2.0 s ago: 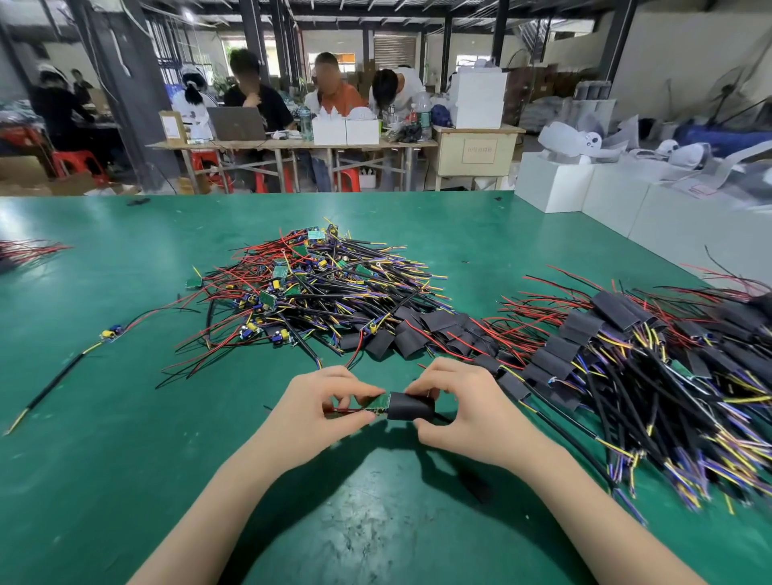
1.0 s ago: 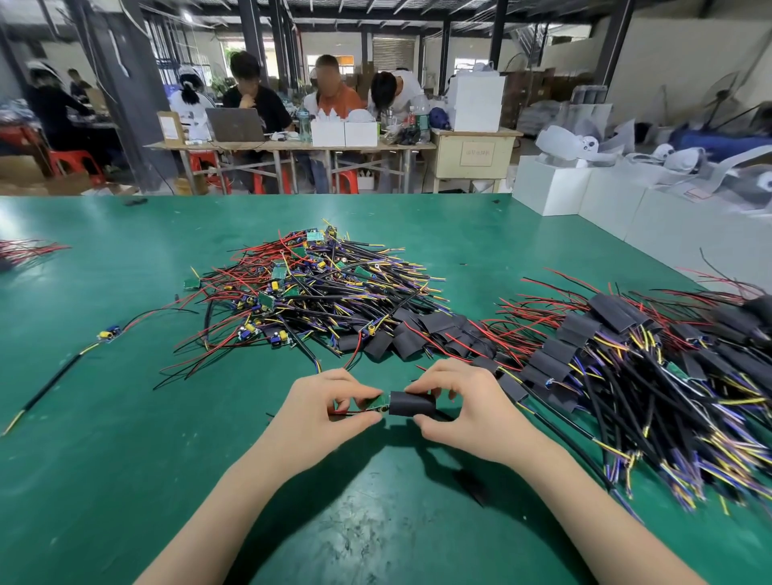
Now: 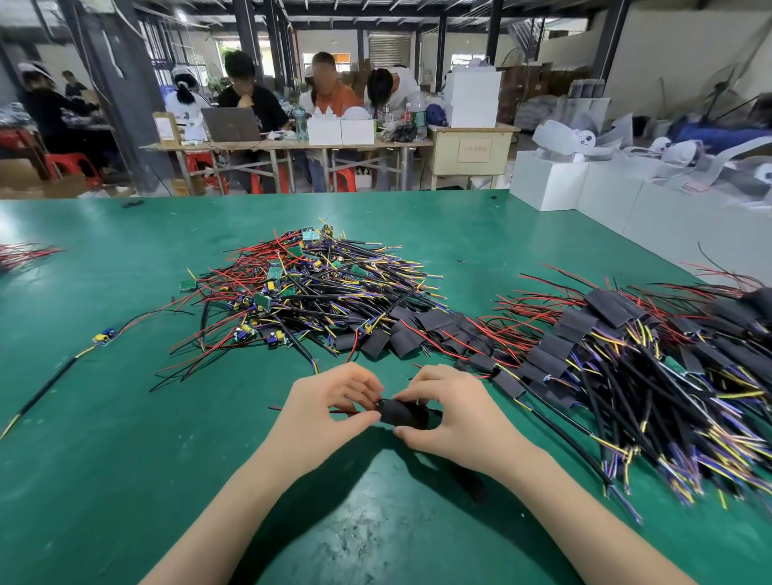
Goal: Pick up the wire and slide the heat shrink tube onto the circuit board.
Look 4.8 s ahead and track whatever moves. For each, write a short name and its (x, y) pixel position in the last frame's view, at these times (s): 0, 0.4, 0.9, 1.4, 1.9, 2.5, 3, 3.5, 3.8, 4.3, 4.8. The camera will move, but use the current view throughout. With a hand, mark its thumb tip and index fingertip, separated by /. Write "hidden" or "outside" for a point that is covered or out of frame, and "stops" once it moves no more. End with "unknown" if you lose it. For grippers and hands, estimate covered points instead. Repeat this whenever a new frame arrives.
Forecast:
wire with small circuit board: (381, 410) (397, 404) (498, 370) hidden hidden hidden hidden hidden hidden hidden hidden
black heat shrink tube: (402, 413) (415, 406) (511, 369) (511, 380) stops
narrow black heat shrink tube: (468, 482) (468, 482) (468, 482) (444, 444) (453, 406) (462, 387) stops
wire with small circuit board: (364, 328) (364, 328) (364, 328) (357, 341) (356, 340) (281, 338) (285, 376) (285, 379) (286, 380) (287, 372) (310, 387)
black heat shrink tube: hidden hidden hidden hidden hidden hidden (437, 324) (434, 331) (431, 339) (441, 342) (442, 368)
left hand: (374, 416)/(378, 393) (377, 402)/(387, 376) (328, 378)/(330, 361) (289, 394)/(298, 393) (366, 344)/(359, 320) (273, 346)/(296, 343) (310, 362)/(308, 392) (308, 363)/(308, 393) (308, 364)/(308, 393) (309, 356)/(309, 388) (333, 373)/(328, 402)
right hand: (395, 428)/(390, 403) (406, 419)/(401, 398) (481, 378)/(497, 364) (444, 452)/(450, 439) (444, 403)/(447, 392) (457, 360)/(458, 353) (440, 335)/(429, 316) (440, 341)/(444, 335) (438, 347)/(437, 338) (444, 349)/(439, 341) (444, 386)/(441, 360)

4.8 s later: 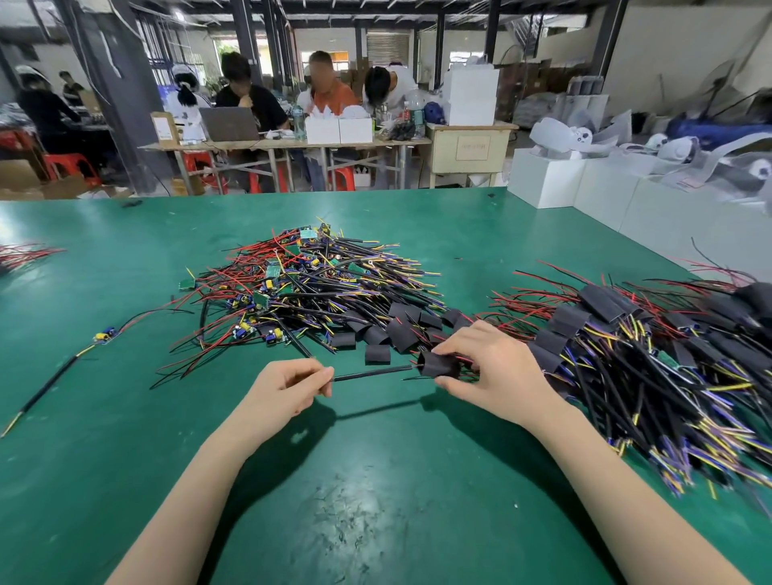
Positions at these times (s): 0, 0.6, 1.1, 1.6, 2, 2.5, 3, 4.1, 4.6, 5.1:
wire with small circuit board: (308, 382) (360, 395) (370, 382) (367, 380) (370, 375) (376, 382) (524, 358) hidden hidden hidden
black heat shrink tube: (438, 363) (403, 396) (410, 383) (396, 380) (395, 376) (391, 383) (527, 358) (529, 367) stops
wire with small circuit board: (273, 334) (273, 334) (273, 334) (273, 334) (273, 334) (273, 334) (273, 334) (245, 340) (243, 360) (202, 338)
black heat shrink tube: (378, 355) (378, 355) (378, 355) (378, 355) (378, 355) (378, 355) (378, 355) (390, 362) (415, 403) (426, 390)
left hand: (330, 369)/(326, 398) (374, 396)/(379, 389) (369, 401)/(368, 379) (364, 396)/(370, 369) (357, 385)/(356, 373) (359, 384)/(364, 376) (328, 362)/(337, 356) (203, 368)/(213, 365) (249, 363)/(244, 352) (207, 337)/(208, 323)
right hand: (440, 381)/(437, 356) (402, 413)/(401, 390) (408, 400)/(407, 374) (398, 394)/(392, 367) (394, 392)/(388, 364) (389, 397)/(383, 374) (526, 376)/(541, 367) (384, 366)/(389, 352) (404, 413)/(404, 387) (416, 400)/(413, 371)

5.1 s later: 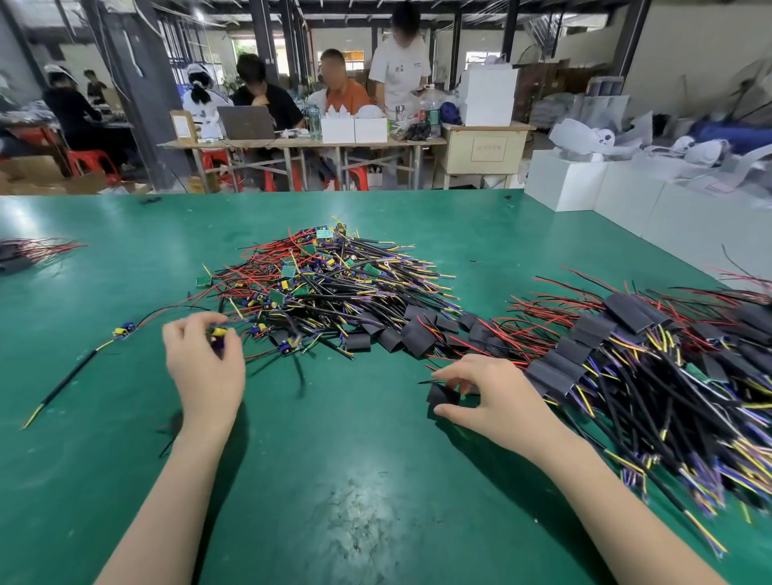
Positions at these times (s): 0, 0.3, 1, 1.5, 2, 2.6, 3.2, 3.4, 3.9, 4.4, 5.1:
wire with small circuit board: (218, 337) (219, 347) (275, 345) (298, 352) (371, 402) (378, 420) (377, 419) (383, 416) (386, 401) (385, 394) (386, 391)
black heat shrink tube: (443, 397) (445, 391) (447, 360) (452, 363) (419, 399) (417, 409) (408, 410) (413, 402) stops
left hand: (223, 335)/(224, 321) (230, 340)/(222, 325) (285, 321)/(277, 317) (324, 344)/(317, 342) (397, 398)/(388, 393) (388, 399)/(388, 400) (388, 388)/(386, 398) (393, 392)/(392, 396) (384, 398)/(381, 393) (387, 404)/(387, 388) (383, 401)/(379, 385)
right hand: (432, 406)/(430, 377) (437, 402)/(435, 378) (448, 375)/(444, 355) (449, 376)/(446, 352) (416, 409)/(412, 391) (416, 420)/(410, 401) (408, 423)/(397, 399) (413, 412)/(405, 393) (420, 409)/(408, 384) (417, 411)/(402, 388) (421, 413)/(398, 378)

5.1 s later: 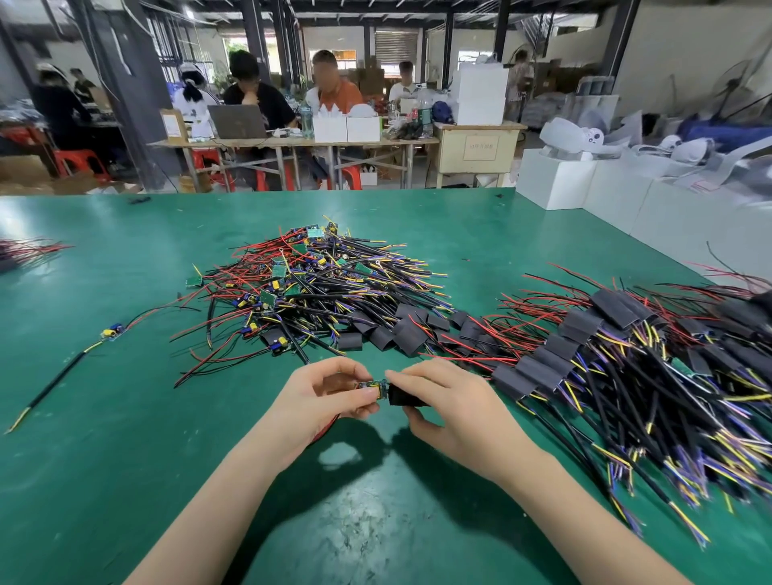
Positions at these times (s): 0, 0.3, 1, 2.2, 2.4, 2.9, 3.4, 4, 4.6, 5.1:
wire with small circuit board: (375, 388) (375, 391) (376, 390) (380, 395) (381, 385) (383, 398) (380, 397) (389, 382) (390, 384) (393, 398)
black heat shrink tube: (405, 394) (404, 396) (399, 397) (395, 400) (396, 386) (390, 398) (385, 398) (398, 382) (396, 384) (400, 399)
left hand: (373, 399)/(369, 383) (381, 405)/(375, 391) (371, 397)/(373, 383) (371, 398)/(371, 374) (368, 389)/(366, 382) (371, 402)/(365, 397) (364, 400)/(357, 398) (372, 397)/(376, 386) (375, 395)/(376, 386) (381, 400)/(380, 403)
right hand: (411, 410)/(388, 375) (404, 411)/(386, 377) (401, 409)/(387, 382) (386, 418)/(384, 376) (390, 403)/(399, 371) (390, 409)/(405, 396) (387, 405)/(412, 419) (414, 377)/(407, 389) (409, 384)/(405, 400) (401, 413)/(399, 403)

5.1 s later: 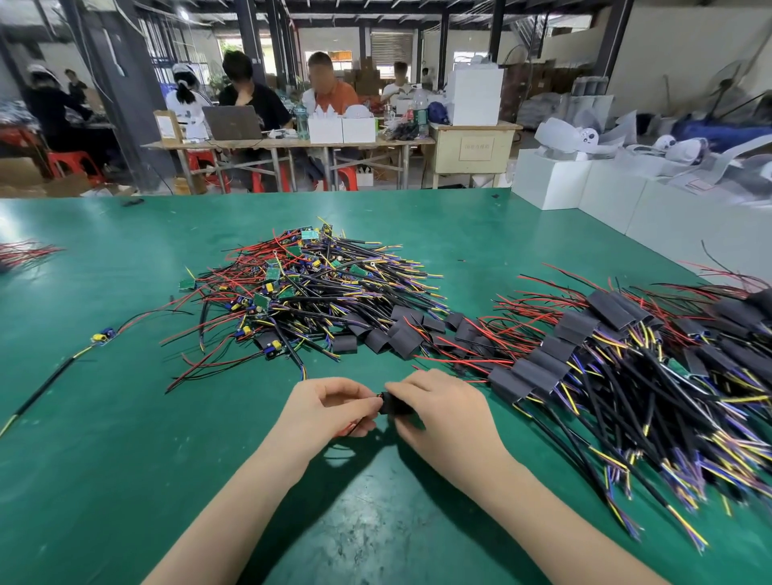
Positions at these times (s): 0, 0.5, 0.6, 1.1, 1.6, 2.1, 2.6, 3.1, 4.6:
left hand: (376, 404)/(375, 407) (375, 402)/(381, 393) (372, 398)/(378, 393) (378, 408)/(376, 398) (380, 417)/(369, 411) (377, 411)/(371, 415) (380, 412)/(372, 416) (376, 410)/(371, 407) (387, 396)/(388, 392)
right hand: (396, 417)/(394, 407) (388, 401)/(372, 383) (393, 393)/(378, 375) (391, 391)/(373, 378) (383, 399)/(374, 380) (393, 424)/(390, 398) (390, 420)/(385, 393) (387, 415)/(388, 401) (393, 402)/(398, 399)

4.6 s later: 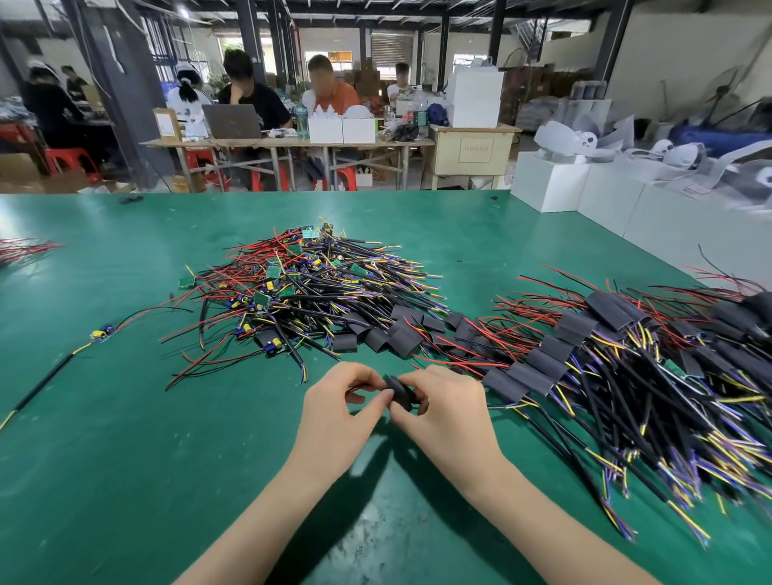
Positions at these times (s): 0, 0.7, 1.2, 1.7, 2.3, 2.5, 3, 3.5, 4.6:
wire with small circuit board: (392, 387) (387, 383) (385, 387) (386, 382) (381, 376) (401, 340) (511, 354) hidden hidden
black heat shrink tube: (399, 391) (394, 387) (392, 391) (400, 383) (387, 378) (406, 340) (514, 354) hidden hidden
wire with small circuit board: (273, 345) (273, 345) (273, 345) (273, 345) (273, 345) (273, 345) (273, 345) (273, 345) (262, 362)
left hand: (387, 394)/(389, 390) (377, 390)/(377, 386) (374, 392)/(374, 391) (370, 385)/(370, 374) (368, 374)/(370, 368) (331, 350)/(339, 344) (347, 365)/(355, 365) (243, 373)/(244, 352) (271, 358)/(275, 357)
right hand: (394, 400)/(399, 397) (391, 398)/(387, 388) (392, 404)/(390, 396) (400, 398)/(398, 372) (390, 383)/(385, 355) (440, 342)/(420, 315) (494, 345)/(503, 341) (439, 367)/(448, 362) (396, 367)/(415, 365)

